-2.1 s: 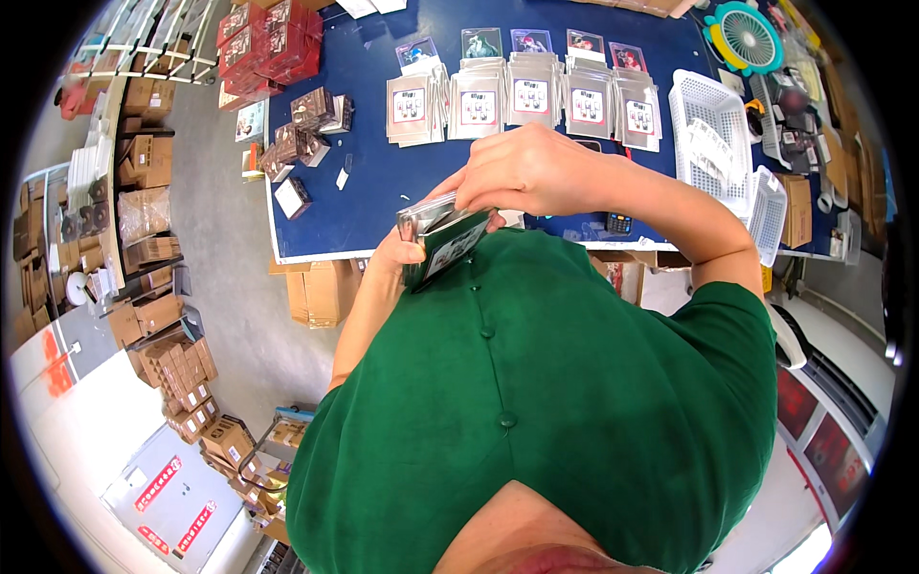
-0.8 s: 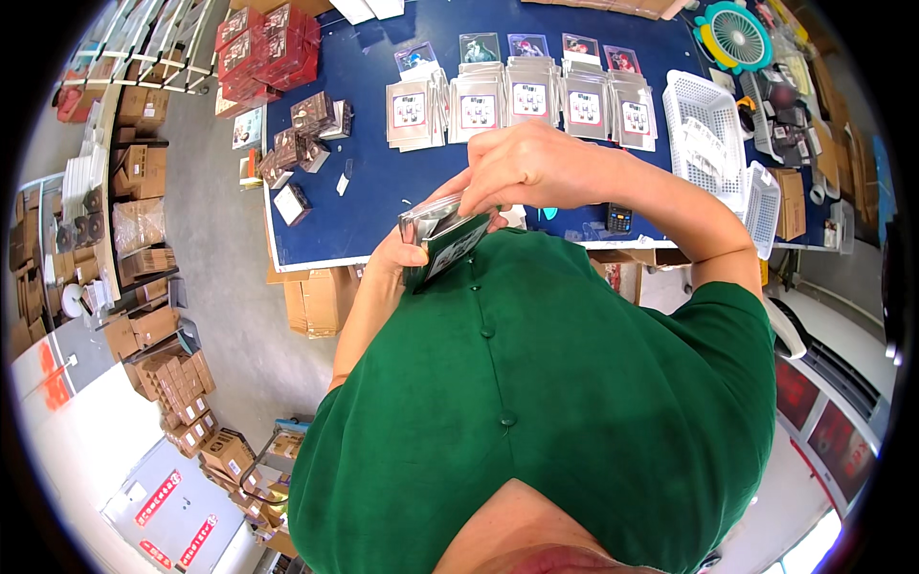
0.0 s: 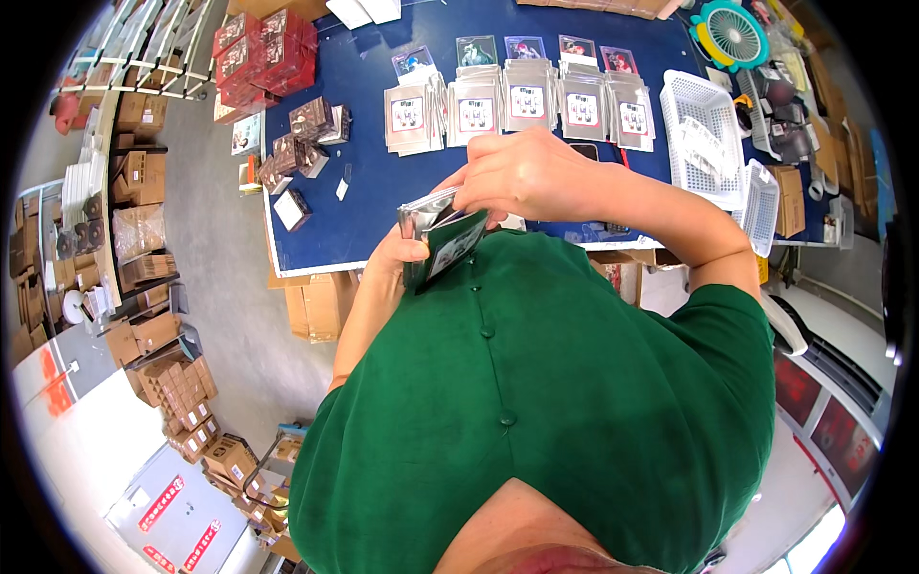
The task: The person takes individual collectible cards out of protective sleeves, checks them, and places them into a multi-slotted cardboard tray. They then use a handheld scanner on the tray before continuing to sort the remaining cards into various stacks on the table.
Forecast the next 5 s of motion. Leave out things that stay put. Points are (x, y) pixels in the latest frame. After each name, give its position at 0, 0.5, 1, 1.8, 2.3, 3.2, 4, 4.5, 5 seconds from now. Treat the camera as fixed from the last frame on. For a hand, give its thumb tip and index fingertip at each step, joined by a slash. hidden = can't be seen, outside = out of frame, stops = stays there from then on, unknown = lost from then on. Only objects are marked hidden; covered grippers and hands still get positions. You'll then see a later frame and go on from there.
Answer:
bunch of silver card sleeves: (437, 236) (431, 232) (454, 209) (441, 188) (464, 207) (429, 253) (447, 241) (438, 249) (430, 251)
silver card sleeve with picture label: (450, 244) (443, 235) (457, 208) (528, 117) (538, 104) stops
silver card sleeve with picture label: hidden hidden hidden (441, 190) (470, 217) (438, 259) (455, 249) (448, 254) (439, 249)
purple card with pink-haired character: hidden (451, 142) (465, 119) hidden hidden hidden hidden hidden hidden
right hand: (491, 208)/(472, 206) (469, 95)/(456, 88) (494, 104)/(475, 83) (531, 90)/(529, 86) (477, 155)/(475, 150) (465, 232)/(457, 233) (490, 221)/(478, 218) (480, 235)/(474, 235) (453, 132)/(447, 130)

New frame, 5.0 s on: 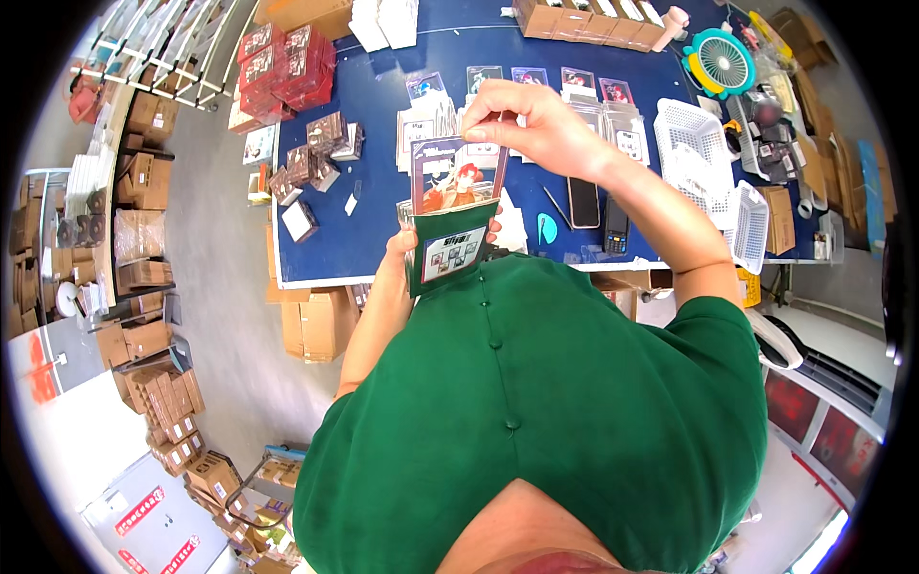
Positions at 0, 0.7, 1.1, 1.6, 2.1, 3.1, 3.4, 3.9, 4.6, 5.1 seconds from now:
bunch of silver card sleeves: (445, 250) (443, 198) (488, 184) (486, 212) (454, 241) (488, 193) (494, 184) (418, 177) (418, 217) (432, 240)
silver card sleeve with picture label: (452, 251) (509, 187) (581, 139) stops
silver card sleeve with picture label: hidden (431, 209) (469, 212) (475, 235) (454, 250) (477, 211) (478, 206) (470, 197) (425, 137) (425, 137)
left hand: (413, 235)/(481, 188) (391, 178)/(440, 172) (446, 176)/(478, 157) (465, 219)/(490, 190) (428, 253)/(477, 200) (444, 169)/(496, 170) (439, 161)/(506, 154) (384, 166)/(434, 159) (397, 234)/(425, 183) (416, 263)/(461, 195)
right hand: (475, 138)/(470, 135) (524, 153)/(519, 143) (570, 109)/(571, 96) (490, 185)/(486, 184) (475, 197)/(471, 196) (497, 142)/(496, 137) (522, 98)/(512, 79) (490, 157)/(488, 144) (419, 182)/(419, 181) (451, 210)/(445, 209)

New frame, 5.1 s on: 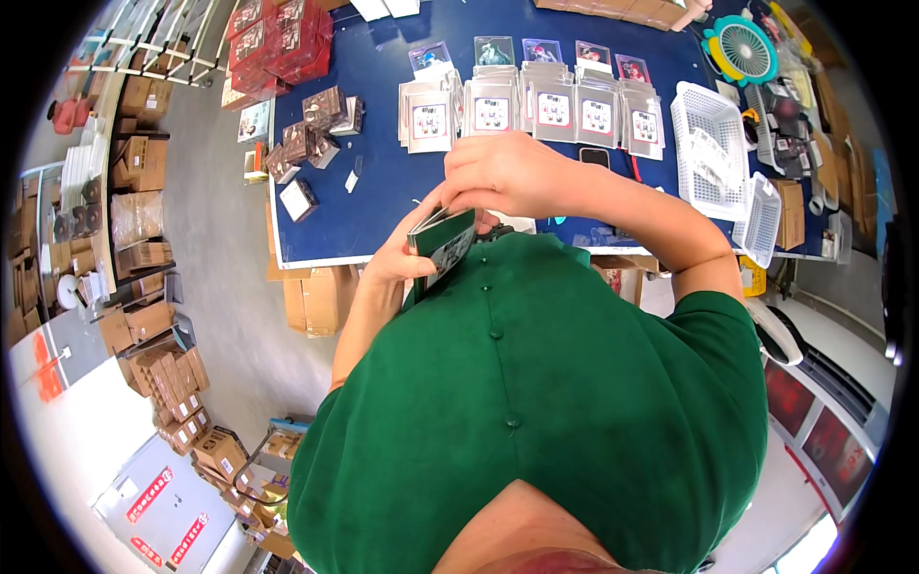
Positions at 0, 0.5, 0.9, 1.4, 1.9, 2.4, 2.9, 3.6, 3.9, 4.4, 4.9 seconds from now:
bunch of silver card sleeves: (442, 245) (451, 229) (479, 200) (485, 185) (490, 113) stops
silver card sleeve with picture label: (429, 121) (429, 121) (429, 121) (429, 121) (429, 121) (429, 121) (435, 108) (419, 127) (421, 136) (413, 150) (407, 155)
card with green-haired character: hidden (455, 148) (467, 120) (474, 147) hidden hidden hidden hidden hidden hidden hidden
stack of silver sleeves with blue card: (429, 108) (429, 108) (429, 108) (429, 108) (429, 108) (429, 108) (433, 92) (408, 106) (418, 116) (411, 134) (406, 140)
left hand: (423, 265)/(472, 182) (432, 231)/(488, 168) (450, 198)/(501, 148) (437, 141)/(479, 125) (407, 172)/(409, 170) (424, 138)/(386, 129) (435, 127)/(410, 122) (412, 132)/(406, 128) (411, 134)/(407, 132) (396, 149)/(382, 147) (391, 149)/(378, 149)
right hand: (461, 204)/(455, 203) (473, 113)/(471, 109) (489, 140)/(462, 82) (492, 167)/(478, 124) (501, 128)/(509, 133) (468, 131)/(472, 126) (451, 87)/(464, 83) (415, 126)/(426, 115) (420, 131)/(430, 125) outside/(588, 6) outside/(600, 2)

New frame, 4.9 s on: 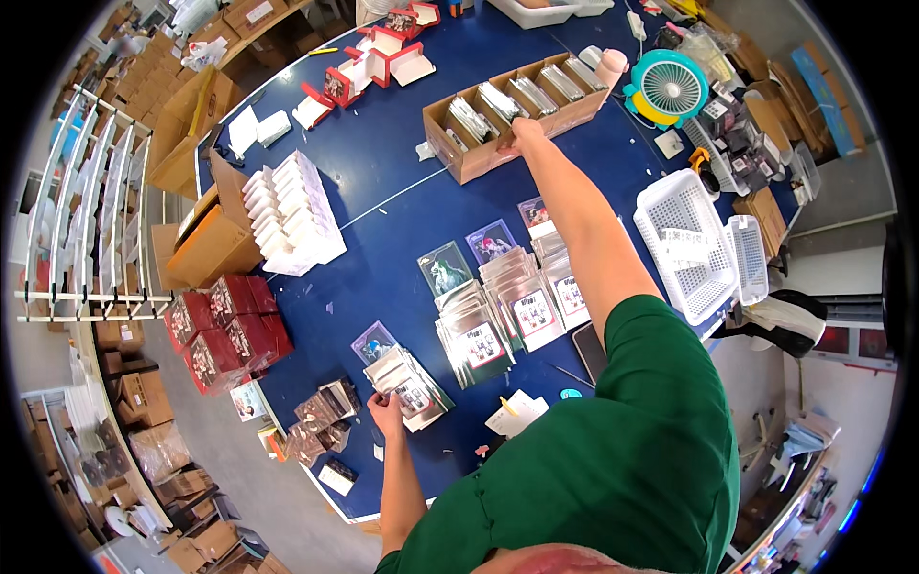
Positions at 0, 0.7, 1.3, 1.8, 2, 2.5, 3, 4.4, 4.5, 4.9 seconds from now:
multi-slotted cardboard tray: (514, 113) (501, 223) (484, 401) (441, 492) (434, 497) (418, 475) (419, 477) (428, 496) stops
black handheld scanner: (633, 354) (633, 354) (633, 354) (633, 354) (633, 354) (633, 354) (624, 349) (545, 527) (549, 529) (602, 427)
left hand: (393, 395)/(379, 395) (411, 379)/(394, 368) (475, 442)/(451, 419) (441, 520)/(425, 503) (439, 520)/(427, 505) (431, 494)/(426, 482) (422, 506)/(420, 503) (522, 502)/(501, 503) (516, 501)/(496, 501) (494, 492)/(488, 486)
right hand: (509, 123)/(511, 125) (566, 247)/(539, 205) (550, 391)/(514, 360) (490, 485)/(460, 463) (472, 480)/(442, 464) (502, 423)/(492, 413) (629, 333)/(623, 333) (562, 505)/(521, 493) (560, 507)/(523, 495) (591, 400)/(577, 384)

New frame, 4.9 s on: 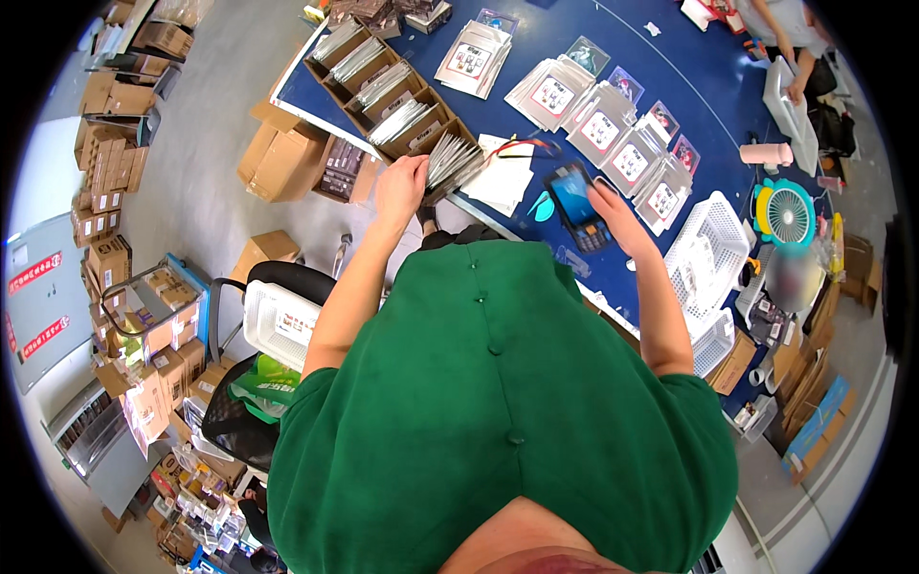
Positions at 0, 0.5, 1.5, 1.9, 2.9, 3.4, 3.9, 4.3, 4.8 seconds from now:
black handheld scanner: (579, 208) (604, 272) stops
purple and red character card: hidden hidden hidden hidden (407, 126) (415, 139) (427, 152) (435, 156) hidden
left hand: (426, 164)/(425, 159) (428, 156)/(423, 154) (424, 148)/(422, 148) (425, 151)/(423, 141) (410, 132)/(421, 132) (422, 156)/(426, 137) (427, 172)/(428, 139) (425, 179)/(430, 143) (424, 162)/(432, 151)
right hand: (587, 193)/(579, 186) (612, 249)/(620, 242) (445, 147)/(445, 145) (443, 146)/(442, 141) (424, 117)/(432, 117) (423, 122)/(429, 122) (430, 135)/(434, 134) (436, 140)/(437, 137) (445, 170)/(454, 148)

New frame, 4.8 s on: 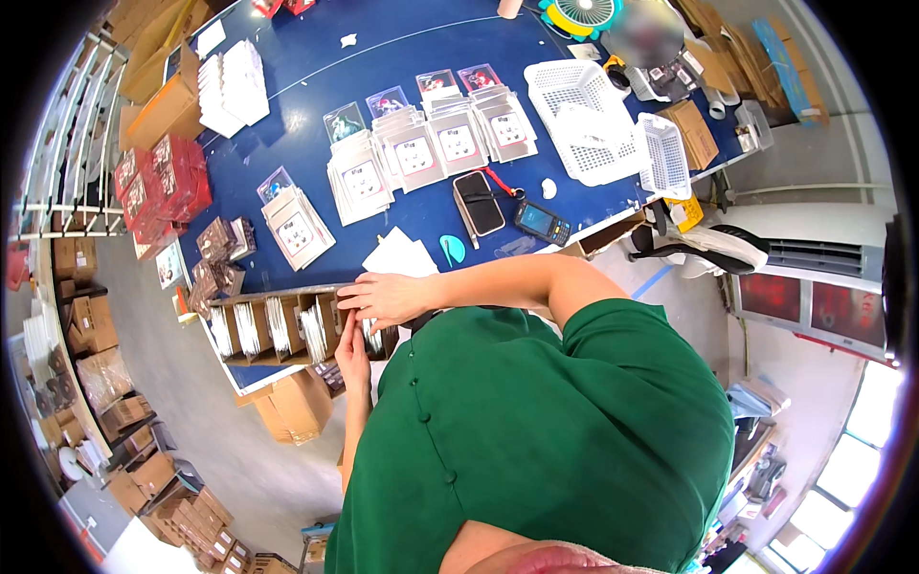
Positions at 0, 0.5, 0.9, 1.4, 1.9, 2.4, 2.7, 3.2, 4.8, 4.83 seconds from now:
stack of silver sleeves with red card: (501, 119) (501, 119) (498, 106) (516, 56) (534, 84) (532, 102) (516, 118) (521, 268) (474, 329) (473, 330)
left hand: (356, 330)/(352, 315) (387, 242)/(390, 223) (456, 161)/(455, 148) (450, 63)/(457, 65) (505, 102)/(490, 87) (501, 104)/(491, 107) (461, 131)/(469, 151) (498, 312)/(476, 247) (463, 363)/(418, 310) (462, 364)/(418, 311)
right hand: (370, 325)/(357, 306) (488, 129)/(516, 116) (483, 127)/(508, 118) (504, 111)/(508, 101) (509, 131)/(524, 111) (515, 146)/(520, 129) (517, 156)/(514, 145) (514, 277)/(485, 224) (476, 299)/(469, 291) (475, 300)/(468, 291)

